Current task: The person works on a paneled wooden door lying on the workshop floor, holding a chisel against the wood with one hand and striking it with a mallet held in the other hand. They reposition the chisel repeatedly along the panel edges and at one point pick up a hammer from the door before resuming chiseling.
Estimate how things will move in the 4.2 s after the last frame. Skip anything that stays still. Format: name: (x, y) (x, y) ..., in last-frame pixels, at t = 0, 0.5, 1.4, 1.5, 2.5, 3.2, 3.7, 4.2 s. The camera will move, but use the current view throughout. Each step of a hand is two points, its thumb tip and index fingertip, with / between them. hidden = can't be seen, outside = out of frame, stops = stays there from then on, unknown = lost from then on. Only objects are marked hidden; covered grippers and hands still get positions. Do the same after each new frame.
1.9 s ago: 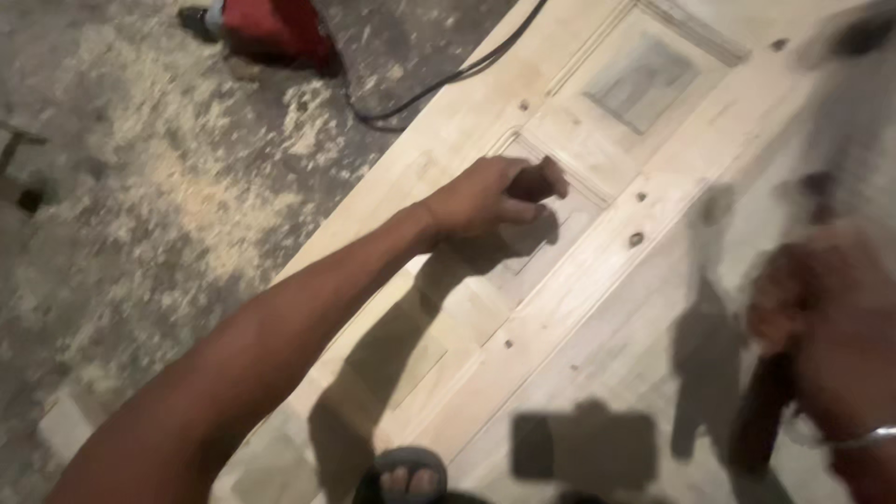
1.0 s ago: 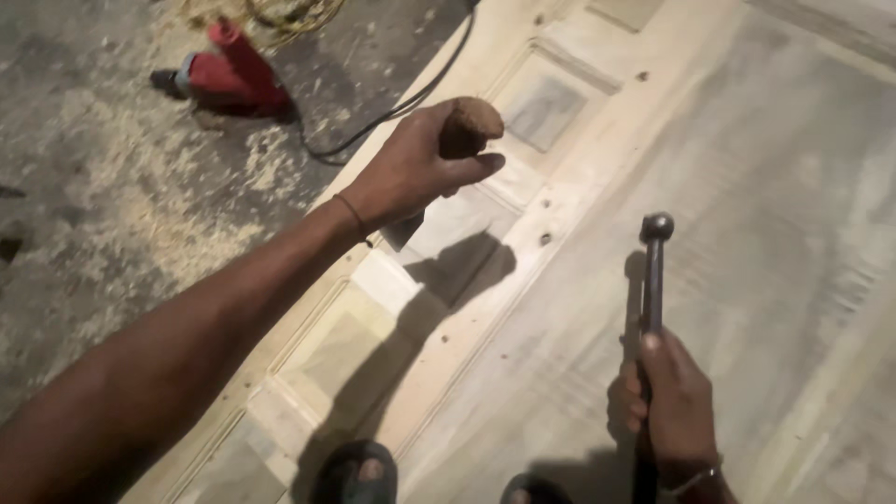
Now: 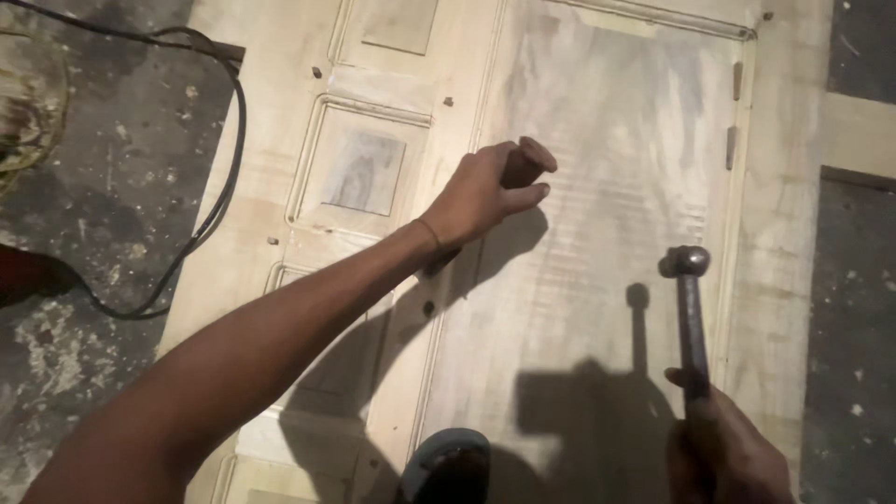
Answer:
wide chisel with wooden handle: (515, 171) (532, 168) (528, 160) (528, 161) (530, 164) (521, 176) (514, 174) (571, 181)
dark ball-peen hammer: (696, 381) (735, 306) (666, 308) (667, 308) (667, 284) (685, 279) (627, 258) (676, 269)
left hand: (544, 191)/(544, 172) (554, 192)/(555, 173) (554, 181)/(544, 166) (556, 183)/(552, 163) (556, 189)/(556, 170) (545, 200)/(552, 176) (535, 201)/(542, 173) (593, 210)/(602, 188)
right hand: (702, 393)/(674, 382) (740, 357)/(694, 332) (689, 326)/(640, 313) (689, 324)/(642, 312) (699, 298)/(672, 301) (649, 273)/(640, 275) (634, 283)/(622, 266) (686, 273)/(654, 263)

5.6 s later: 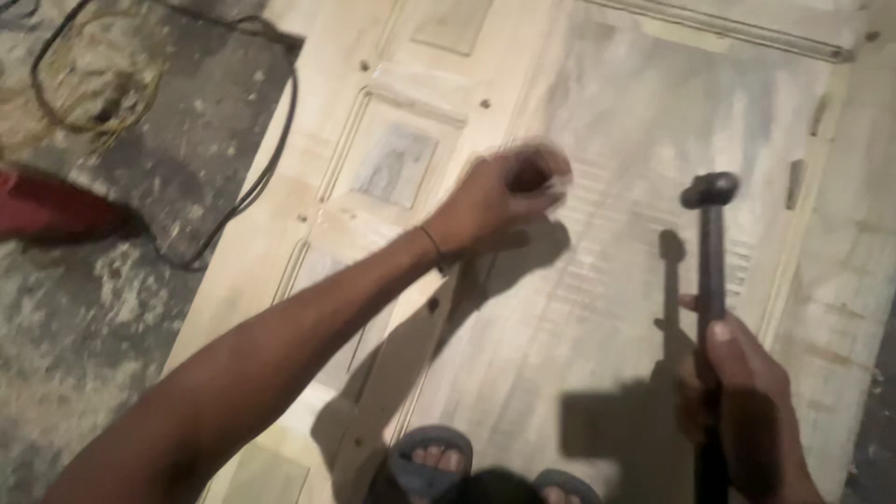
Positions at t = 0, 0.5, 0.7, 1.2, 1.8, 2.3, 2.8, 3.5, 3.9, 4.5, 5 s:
wide chisel with wooden handle: (524, 176) (312, 263) (324, 258) (307, 255) (340, 249) (343, 242) (349, 244) (368, 252) (120, 158) (332, 86) (339, 99)
dark ball-peen hammer: (711, 322) (663, 232) (565, 169) (174, 92) (224, 165) (284, 152) (319, 152) (317, 129) (463, 34) (502, 190) (511, 200)
left hand: (557, 193)/(555, 174) (264, 223)/(258, 225) (286, 234)/(280, 240) (304, 229)/(291, 239) (326, 216)/(327, 224) (330, 217)/(328, 224) (334, 221)/(327, 224) (330, 229)/(327, 225) (87, 91)/(102, 87) (360, 94)/(351, 73) (367, 110)/(356, 87)
right hand: (722, 327)/(684, 314) (630, 263)/(630, 229) (532, 213)/(550, 178) (203, 159)/(214, 121) (182, 155)/(199, 137) (241, 148)/(252, 136) (273, 132)/(286, 125) (322, 134)/(346, 116) (449, 63)/(463, 84) (490, 193)/(483, 202) (513, 205)/(498, 211)

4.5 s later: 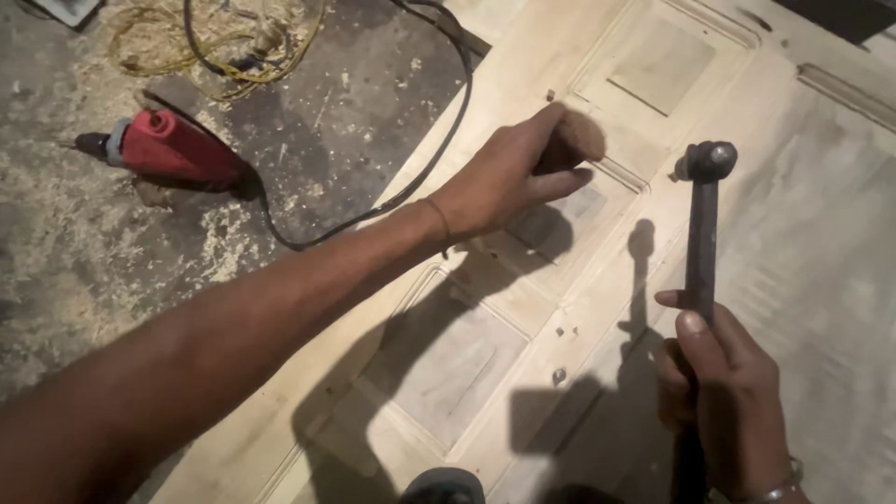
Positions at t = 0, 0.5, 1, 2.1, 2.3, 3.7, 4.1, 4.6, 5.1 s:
wide chisel with wooden handle: (557, 151) (549, 159) (574, 160) (553, 162) (549, 164) (586, 177) (587, 178) (488, 122) (350, 240)
dark ball-peen hammer: (697, 308) (689, 310) (664, 285) (824, 214) (669, 279) (722, 276) (735, 274) (739, 290) (640, 197)
left hand: (591, 172)/(582, 142) (578, 181)/(571, 151) (589, 180)/(588, 161) (574, 183)/(576, 158) (563, 188)/(566, 163) (596, 207)/(611, 180) (595, 206)/(599, 177) (515, 90)/(510, 71) (300, 215)/(293, 220)
right hand: (688, 311)/(660, 305) (697, 322)/(662, 311) (668, 285)/(665, 307) (769, 212)/(749, 164) (650, 263)/(646, 238) (729, 261)/(695, 241) (740, 257)/(708, 240) (740, 297)/(703, 284) (611, 235)/(632, 195)

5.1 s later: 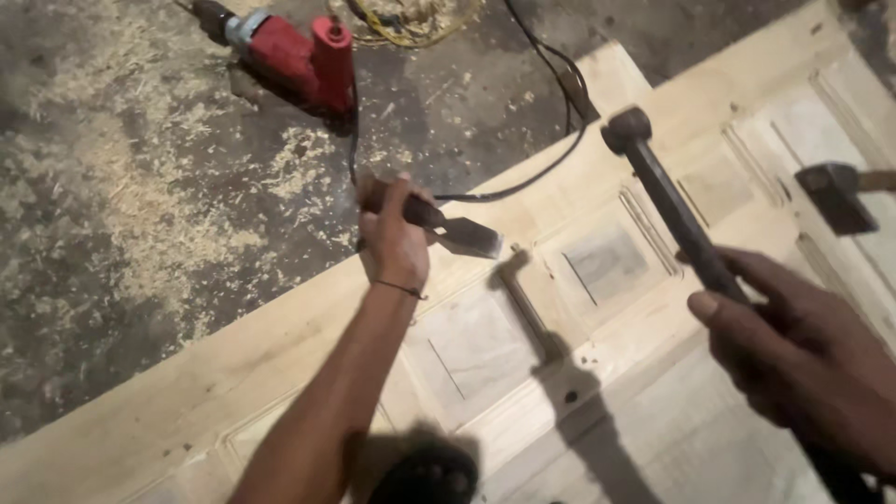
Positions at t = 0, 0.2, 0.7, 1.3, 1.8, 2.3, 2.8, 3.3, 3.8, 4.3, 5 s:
wide chisel with wooden handle: (431, 218) (443, 215) (443, 214) (444, 212) (450, 207) (460, 163) (727, 146) outside outside (850, 291) (831, 300)
dark ball-peen hammer: (721, 280) (692, 137) (445, 113) (477, 123) (505, 132) (848, 335) (748, 456) (721, 438) (714, 432) (730, 440) outside
left hand: (403, 178)/(388, 179) (426, 180)/(421, 188) (434, 177)/(428, 190) (440, 178)/(441, 204) (432, 174)/(441, 189) (457, 99)/(437, 108) (792, 156)/(749, 148) outside outside (852, 319)/(867, 311) (836, 328)/(840, 323)
right hand: (697, 298)/(706, 277) (666, 171)/(665, 132) (436, 126)/(475, 133) (371, 32)/outside (517, 173)/(473, 113) (835, 350)/(850, 340) (737, 453)/(753, 446) (711, 444)/(728, 428) (704, 446)/(725, 432) (716, 438)/(726, 437) outside

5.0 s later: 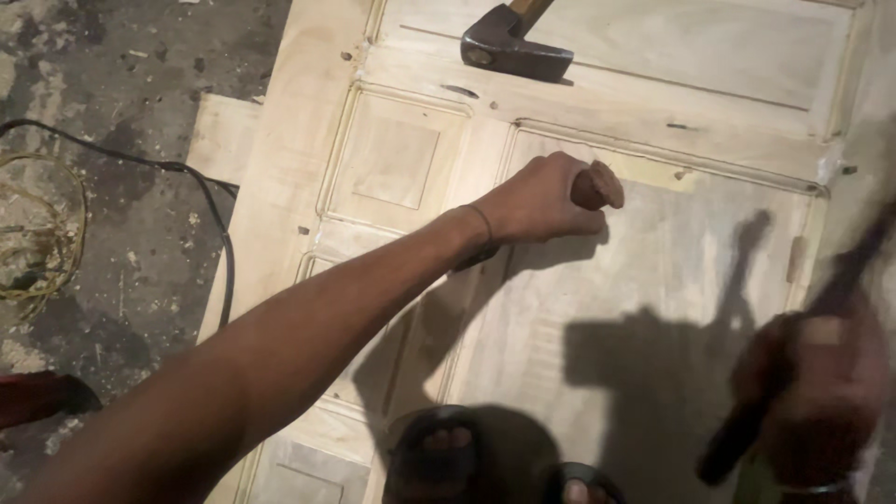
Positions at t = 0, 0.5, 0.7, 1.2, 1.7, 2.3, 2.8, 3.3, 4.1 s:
wide chisel with wooden handle: (581, 193) (562, 179) (561, 181) (563, 183) (590, 171) (591, 210) (589, 207) (588, 207) (316, 236)
dark ball-peen hammer: (812, 325) (844, 361) (675, 300) (696, 300) (733, 317) (781, 322) (851, 383) (861, 377) (726, 323)
left hand: (601, 227)/(611, 206) (583, 208)/(588, 187) (578, 212)/(582, 193) (579, 225)/(587, 202) (605, 196)/(616, 175) (601, 245)/(615, 221) (597, 243)/(604, 219) (599, 246)/(594, 219) (269, 181)/(267, 191)
right hand: (798, 331)/(759, 328) (836, 305)/(826, 253) (689, 318)/(683, 280) (688, 312)/(674, 284) (735, 329)/(709, 295) (803, 318)/(758, 315) (858, 321)/(822, 337) (871, 324)/(833, 316) (728, 348)/(714, 311)

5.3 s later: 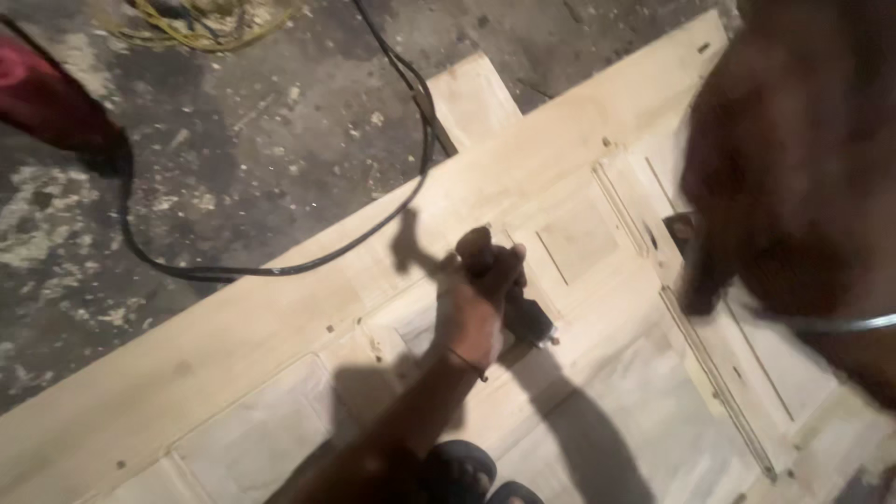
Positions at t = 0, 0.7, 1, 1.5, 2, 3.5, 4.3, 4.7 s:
wide chisel with wooden handle: (505, 287) (530, 337) (489, 253) (637, 218) (615, 241) (597, 261) (603, 272) (596, 273)
dark ball-peen hammer: (714, 259) (629, 272) (795, 249) (690, 399) (658, 399) (644, 389) (654, 394) (609, 394)
left hand: (519, 255)/(500, 249) (528, 289)/(522, 288) (505, 197)/(480, 177) (650, 256)/(651, 236) (615, 273)/(621, 264) (592, 296)/(606, 279) (598, 299)/(605, 285) (585, 299)/(596, 289)
right hand: (581, 211)/(589, 184) (609, 281)/(591, 254) (766, 282)/(745, 264) (691, 404)/(654, 409) (670, 412)/(633, 411) (644, 385)/(620, 413) (664, 393)/(633, 410) (609, 386)/(584, 416)

